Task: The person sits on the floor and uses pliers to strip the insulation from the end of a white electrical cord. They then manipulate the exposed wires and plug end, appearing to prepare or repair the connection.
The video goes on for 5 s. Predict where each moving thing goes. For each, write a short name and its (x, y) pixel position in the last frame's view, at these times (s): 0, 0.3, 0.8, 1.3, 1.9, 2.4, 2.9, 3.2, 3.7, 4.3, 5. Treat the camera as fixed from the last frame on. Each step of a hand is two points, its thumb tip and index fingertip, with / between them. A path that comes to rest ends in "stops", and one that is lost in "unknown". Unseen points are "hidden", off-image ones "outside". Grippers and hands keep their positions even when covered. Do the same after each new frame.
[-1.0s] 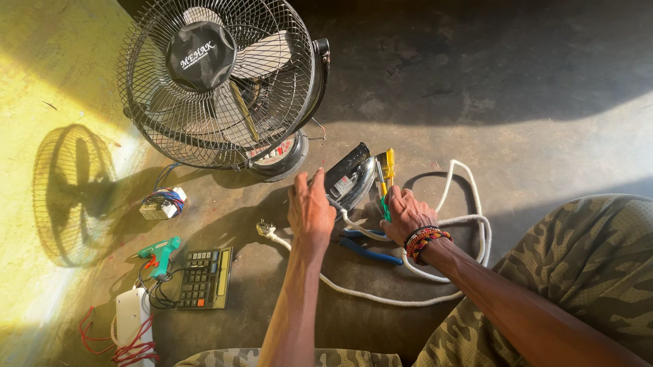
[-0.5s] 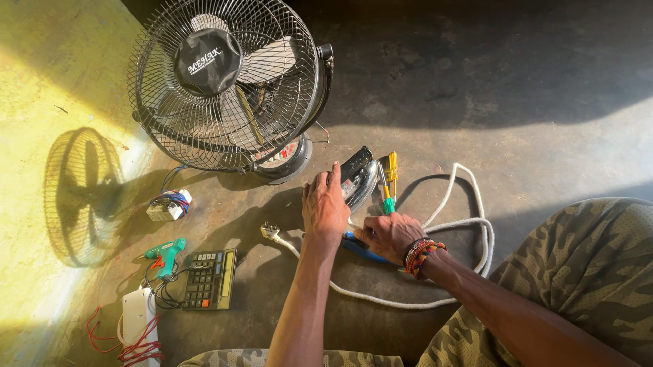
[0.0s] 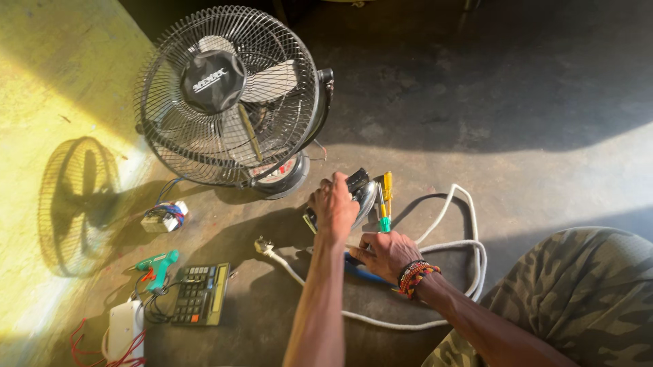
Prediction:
black and chrome clothes iron: (357, 196) (346, 204) (341, 219) (354, 220) (349, 218) (328, 206) (326, 206) (331, 207) (340, 214) (354, 215) (343, 219)
white power cord with plug: (459, 248) (452, 252) (426, 311) stops
left hand: (349, 199)/(343, 178) (327, 211)/(319, 198) (323, 236)/(320, 221) (337, 233)/(338, 218) (341, 235)/(332, 199) (344, 232)/(319, 175) (333, 229)/(300, 178) (318, 206)/(299, 190) (338, 181)/(311, 188) (309, 191)/(314, 195) (313, 197)/(319, 203)
right hand: (353, 251)/(369, 250) (356, 249)/(372, 239) (368, 246)/(362, 191) (366, 248)/(373, 203) (359, 241)/(370, 203) (359, 208)/(342, 182) (367, 229)/(354, 219) (374, 241)/(371, 218) (346, 237)/(369, 198) (375, 197)/(369, 206) (362, 201)/(358, 202)

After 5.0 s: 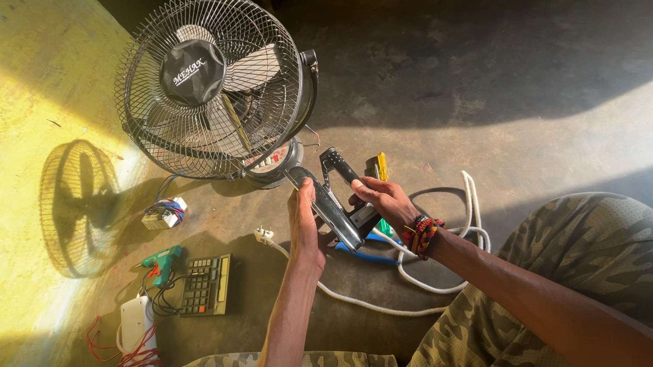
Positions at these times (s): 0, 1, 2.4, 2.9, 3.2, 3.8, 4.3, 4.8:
black and chrome clothes iron: (337, 202) (315, 214) (358, 185) (336, 195) (326, 207) (369, 228) (379, 249) (321, 177)
white power cord with plug: (423, 285) (423, 285) (423, 285) (426, 286) (429, 286) (431, 282) (438, 290) (415, 299)
left hand: (304, 182)/(312, 187) (278, 195)/(299, 196) (364, 204)/(335, 186) (331, 199)/(325, 196) (316, 204)/(308, 196) (394, 267)/(358, 229) (360, 209)/(352, 242) (290, 152)/(309, 171)
right hand: (355, 183)/(352, 184) (342, 229)/(334, 188) (369, 175)/(360, 180) (353, 212)/(359, 189) (371, 210)/(374, 198) (394, 158)/(394, 150) (366, 145)/(370, 164) (348, 245)/(352, 230)

